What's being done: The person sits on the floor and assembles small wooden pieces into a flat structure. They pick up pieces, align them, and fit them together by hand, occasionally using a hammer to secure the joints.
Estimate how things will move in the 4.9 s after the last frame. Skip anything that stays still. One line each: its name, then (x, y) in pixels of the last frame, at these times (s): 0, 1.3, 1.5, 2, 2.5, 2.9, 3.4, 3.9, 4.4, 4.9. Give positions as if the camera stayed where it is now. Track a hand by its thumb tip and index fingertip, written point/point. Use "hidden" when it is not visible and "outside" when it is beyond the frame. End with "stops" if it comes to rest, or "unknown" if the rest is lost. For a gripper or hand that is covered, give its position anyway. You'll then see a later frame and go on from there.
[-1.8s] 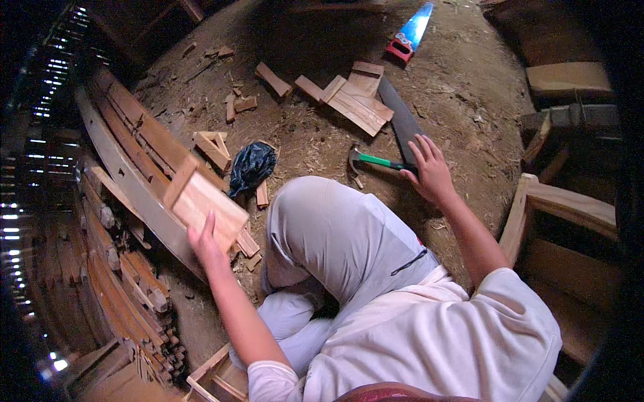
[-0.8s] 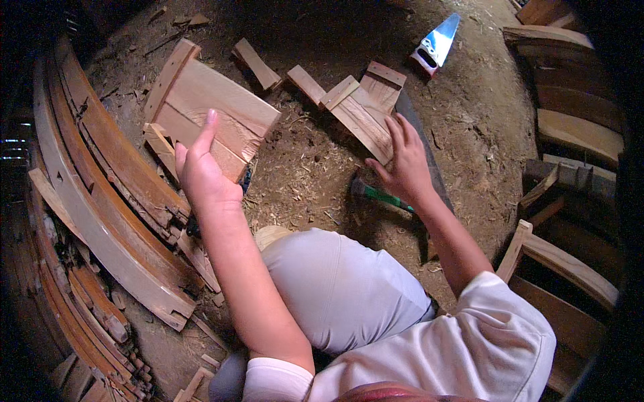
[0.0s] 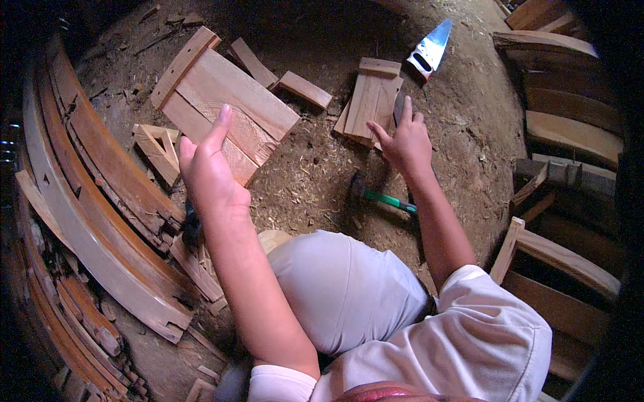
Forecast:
wooden slat panel with nailed crosspiece: (223, 106) (234, 102) (235, 102) (209, 110) (157, 148) (159, 146) (157, 149) (160, 151) stops
wooden slat panel with crosspiece: (373, 98) (390, 109) (378, 102) (373, 102) (386, 81) (334, 46) (324, 44) (331, 51) stops
wooden slat panel with crosspiece: (345, 121) (345, 121) (345, 121) (333, 127) (344, 97) hidden hidden hidden hidden hidden
short wooden strip: (305, 89) (305, 89) (305, 89) (305, 89) (305, 89) (305, 89) (305, 89) (296, 85) (308, 80) (308, 76)
left hand: (225, 107)/(202, 110) (229, 107)/(209, 110) (232, 106)/(210, 114) (198, 110)/(192, 115) (140, 149)/(149, 139) (146, 142)/(158, 136) (148, 143)/(157, 138) (148, 142)/(156, 139) (150, 139)/(160, 137) (152, 139)/(160, 135)
right hand: (371, 123)/(411, 98) (381, 92)/(404, 81) (360, 93)/(400, 73) (350, 95)/(391, 70) (357, 73)/(392, 47) (331, 54)/(331, 30) (319, 56)/(328, 26) (318, 96)/(313, 81) (315, 94)/(316, 82) (322, 82)/(316, 81)

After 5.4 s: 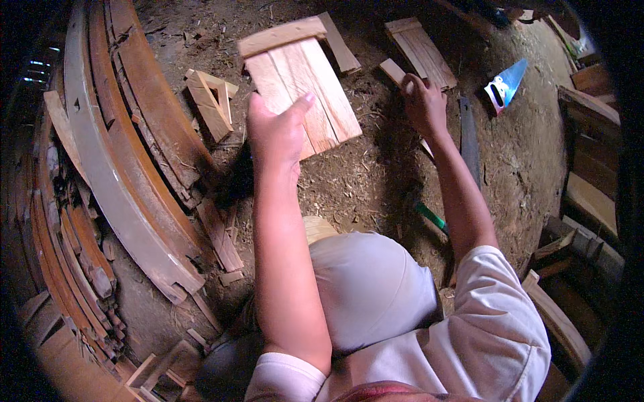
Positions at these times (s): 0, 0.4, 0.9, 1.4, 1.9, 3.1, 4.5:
wooden slat panel with nailed crosspiece: (299, 88) (336, 106) (299, 117) (346, 128) (328, 141) (345, 90) (375, 174)
left hand: (311, 95)/(286, 85) (340, 118)/(323, 97) (309, 103)/(281, 103) (309, 112)/(277, 103) (302, 110)/(285, 94) (293, 116)/(304, 75) (309, 92)/(303, 108)
right hand: (407, 92)/(410, 75) (362, 112)/(354, 109) (311, 126)/(310, 123) (373, 125)/(366, 116) (374, 125)/(387, 104) (375, 84)/(366, 80) (363, 146)/(380, 105)

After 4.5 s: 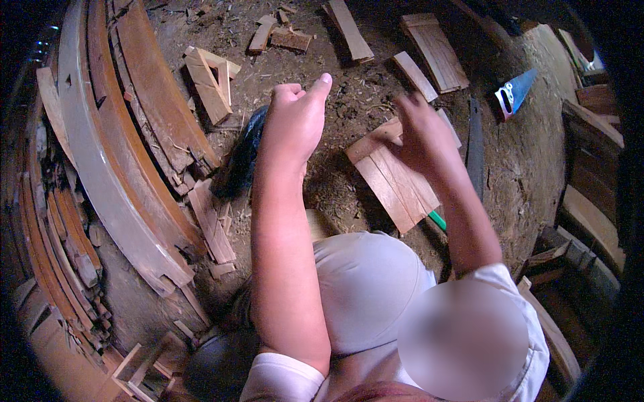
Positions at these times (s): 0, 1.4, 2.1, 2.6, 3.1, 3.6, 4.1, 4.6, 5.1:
short wooden strip: (415, 76) (407, 64) (377, 87) (395, 76) (395, 76) (395, 76) (395, 76) (395, 76) hidden
long thin wooden slat: (348, 30) (348, 30) (348, 30) (329, 75) (329, 71) (341, 57) (355, 50) (350, 51) (401, 104)
long thin wooden slat: hidden hidden hidden (319, 86) (302, 85) (307, 78) (318, 64) (319, 64) (325, 61)
long thin wooden slat: hidden hidden hidden hidden (298, 87) (293, 80) (304, 74) (309, 82) (312, 72)
left hand: (329, 74)/(317, 91) (309, 90)/(301, 91) (357, 112)/(323, 107) (338, 123)/(321, 116) (318, 127)/(324, 126) (317, 113)/(322, 102) (325, 102)/(330, 88) (325, 106)/(330, 88) (331, 107)/(337, 88)
right hand: (376, 139)/(397, 97) (396, 80)/(415, 69) (389, 99)/(383, 81) (362, 111)/(365, 96) (334, 108)/(350, 110) (355, 98)/(352, 96) (371, 85)/(356, 80) (365, 93)/(353, 88) (381, 87)/(369, 75)

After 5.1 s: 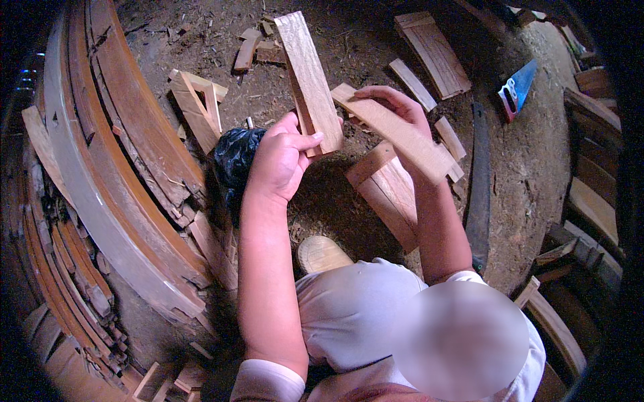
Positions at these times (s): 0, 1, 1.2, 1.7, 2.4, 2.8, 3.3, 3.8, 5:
long thin wooden slat: (394, 133) (355, 92) (353, 93) (362, 94) (363, 94) (362, 90) (363, 86) (378, 101) (368, 94)
long thin wooden slat: (309, 82) (331, 94) (333, 96) (344, 96) (343, 96) (342, 94) (342, 90) (363, 105) (349, 97)
long thin wooden slat: (297, 95) (312, 95) (312, 99) (316, 97) (318, 98) (316, 95) (316, 90) (329, 145) (323, 103)
left hand: (320, 132)/(325, 109) (331, 140)/(333, 121) (332, 140)/(336, 120) (328, 134)/(333, 118) (331, 134)/(332, 118) (332, 134)/(334, 117) (330, 131)/(331, 113) (301, 121)/(320, 98) (337, 132)/(340, 126)
right hand: (372, 105)/(358, 91) (348, 74)/(344, 69) (341, 79)/(339, 70) (344, 89)/(347, 71) (344, 92)/(350, 70) (342, 92)/(351, 70) (344, 90)/(353, 67) (364, 103)/(362, 84) (352, 91)/(353, 74)

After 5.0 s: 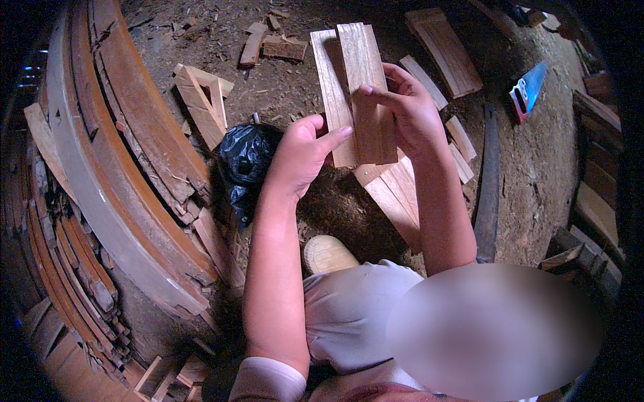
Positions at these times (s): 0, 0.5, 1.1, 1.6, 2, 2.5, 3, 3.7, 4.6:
long thin wooden slat: (380, 90) (379, 91) (380, 90) (378, 89) (377, 89) (367, 92) (362, 98) stops
long thin wooden slat: (360, 93) (356, 94) (357, 94) (356, 93) (354, 93) (343, 93) (341, 98) stops
long thin wooden slat: (333, 98) (331, 96) (331, 95) (330, 95) (330, 94) (319, 93) (317, 98) stops
right hand: (364, 87)/(365, 69) (359, 87)/(362, 70) (359, 90)/(365, 69) (359, 87)/(365, 67) (358, 88)/(361, 69) (360, 80)/(355, 69) (366, 83)/(356, 74) (359, 83)/(350, 75) (360, 85)/(350, 76)

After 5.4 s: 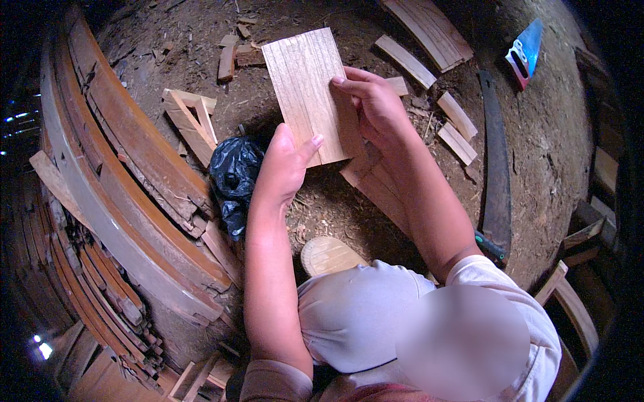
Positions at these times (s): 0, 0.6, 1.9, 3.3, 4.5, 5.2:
long thin wooden slat: (338, 92) (334, 93) (335, 90) (249, 80) (335, 98) (337, 89)
long thin wooden slat: (315, 96) (314, 97) (310, 100) (235, 98) (313, 115) (330, 114)
long thin wooden slat: (291, 103) (290, 104) (289, 104) (221, 117) (289, 120) (309, 110)
left hand: (322, 136)/(313, 117) (320, 135)/(312, 116) (332, 131)/(322, 111) (273, 114)/(243, 107) (330, 115)/(315, 100) (328, 129)/(312, 121)
right hand: (334, 79)/(325, 72) (330, 80)/(323, 71) (330, 76)/(324, 68) (400, 113)/(389, 88) (340, 97)/(339, 88) (356, 105)/(358, 93)

